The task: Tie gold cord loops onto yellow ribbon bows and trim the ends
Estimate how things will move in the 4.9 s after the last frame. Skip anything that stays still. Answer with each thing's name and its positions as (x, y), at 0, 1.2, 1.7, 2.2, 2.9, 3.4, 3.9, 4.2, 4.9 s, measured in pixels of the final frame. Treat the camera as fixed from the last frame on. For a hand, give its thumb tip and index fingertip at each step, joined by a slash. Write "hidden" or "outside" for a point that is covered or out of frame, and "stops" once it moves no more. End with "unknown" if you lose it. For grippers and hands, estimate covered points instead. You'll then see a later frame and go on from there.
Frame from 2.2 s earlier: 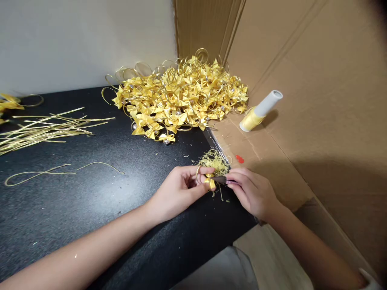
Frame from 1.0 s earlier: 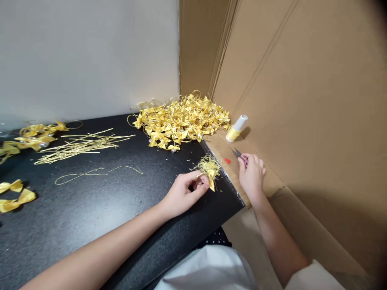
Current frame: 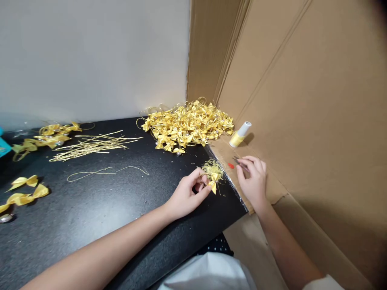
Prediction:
yellow ribbon bow with gold loop: (213, 183) (213, 184) (213, 184) (213, 184) (211, 182) (200, 163) hidden hidden hidden
pink thread snips: (242, 165) (225, 182) (225, 183) (225, 183) (224, 174) (214, 154) (242, 97) (251, 162) (251, 166)
left hand: (212, 186)/(205, 187) (210, 186)/(213, 188) (210, 187)/(213, 189) (209, 187)/(213, 189) (209, 186)/(210, 173) (196, 165)/(194, 160) (147, 162)/(146, 159) (97, 187)/(100, 182) (77, 192)/(81, 188)
right hand: (240, 165)/(239, 161) (227, 186)/(220, 183) (226, 187)/(220, 185) (226, 186)/(220, 186) (213, 181)/(212, 174) (203, 156)/(202, 160) (232, 107)/(235, 99) (247, 162)/(249, 160) unknown

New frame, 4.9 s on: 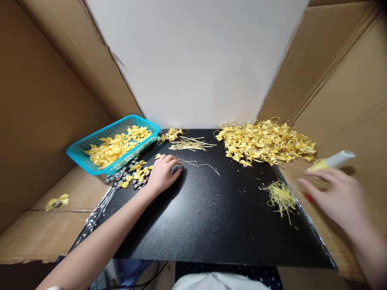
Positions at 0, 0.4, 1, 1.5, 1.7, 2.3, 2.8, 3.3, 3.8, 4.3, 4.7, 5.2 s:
thin gold cord: (207, 165) (195, 165) (209, 159) (218, 172) (217, 170) (221, 175) (221, 178) (224, 175) (221, 175) (221, 174) (223, 173) (219, 173)
left hand: (181, 169)/(181, 167) (190, 173)/(192, 173) (210, 158)/(208, 171) (217, 169)/(212, 180) (213, 164)/(210, 174) (222, 179)/(223, 179) (223, 181)/(226, 185) (221, 176)/(222, 182) (220, 168)/(219, 174) (220, 171)/(220, 171) (224, 178)/(222, 179) (217, 167)/(216, 171)

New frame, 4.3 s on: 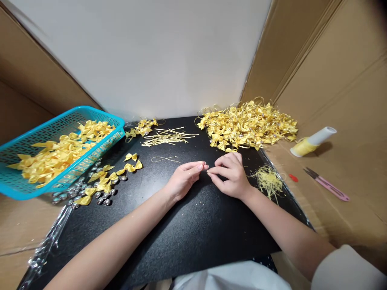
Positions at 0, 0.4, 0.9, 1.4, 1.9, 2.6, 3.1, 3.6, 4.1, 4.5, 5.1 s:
left hand: (205, 166)/(205, 166) (210, 173)/(209, 175) (200, 163)/(200, 167) (212, 178)/(212, 183) (208, 172)/(205, 179) (206, 176)/(206, 180) (204, 175)/(204, 179) (205, 176)/(203, 181) (208, 174)/(208, 178) (205, 174)/(202, 180) (209, 173)/(210, 176)

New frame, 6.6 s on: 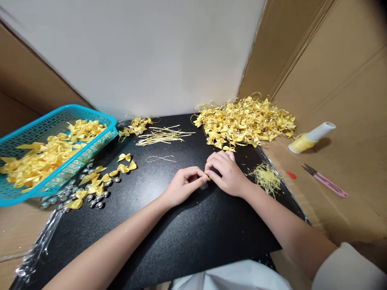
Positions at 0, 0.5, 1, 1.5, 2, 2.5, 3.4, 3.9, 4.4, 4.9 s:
thin gold cord: (207, 176) (199, 166) (205, 174) (203, 174) (202, 168) (201, 171) stops
left hand: (209, 178)/(207, 184) (192, 159)/(196, 160) (208, 178)/(207, 184) (204, 175)/(203, 182) (201, 173)/(201, 181) (199, 175)/(199, 184) (196, 174)/(192, 184) (195, 172)/(192, 183) (198, 172)/(194, 183) (199, 171)/(195, 182)
right hand: (206, 171)/(208, 174) (207, 170)/(209, 173) (206, 169)/(207, 171) (203, 172)/(206, 176) (204, 170)/(206, 175) (205, 170)/(206, 175) (202, 173)/(204, 177) (200, 177)/(200, 175) (199, 174)/(200, 179) (200, 175)/(201, 180)

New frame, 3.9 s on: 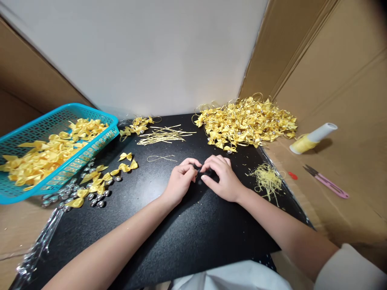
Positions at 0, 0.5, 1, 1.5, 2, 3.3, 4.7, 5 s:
left hand: (196, 172)/(193, 183) (199, 171)/(196, 183) (200, 171)/(197, 182) (199, 167)/(198, 178) (201, 165)/(203, 170) (200, 164)/(197, 171) (202, 164)/(201, 168) (202, 166)/(202, 171)
right hand: (201, 177)/(201, 175) (200, 174)/(201, 179) (201, 175)/(203, 180) (203, 172)/(204, 177) (204, 169)/(206, 174) (201, 171)/(203, 176) (199, 170)/(201, 176) (207, 169)/(208, 175)

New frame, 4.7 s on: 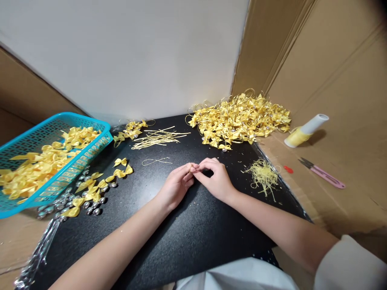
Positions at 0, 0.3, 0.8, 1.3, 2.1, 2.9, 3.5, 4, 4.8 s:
left hand: (195, 165)/(195, 169) (195, 166)/(196, 172) (194, 168)/(195, 176) (193, 167)/(195, 176) (194, 166)/(196, 173) (195, 165)/(195, 174) (192, 166)/(195, 175) (193, 167)/(195, 174) (193, 169)/(194, 179)
right hand: (194, 171)/(196, 176) (201, 169)/(203, 175) (200, 170)/(202, 177) (201, 170)/(202, 176) (196, 170)/(198, 175) (194, 170)/(199, 174) (197, 170)/(202, 173) (201, 170)/(206, 171) (199, 171)/(201, 175)

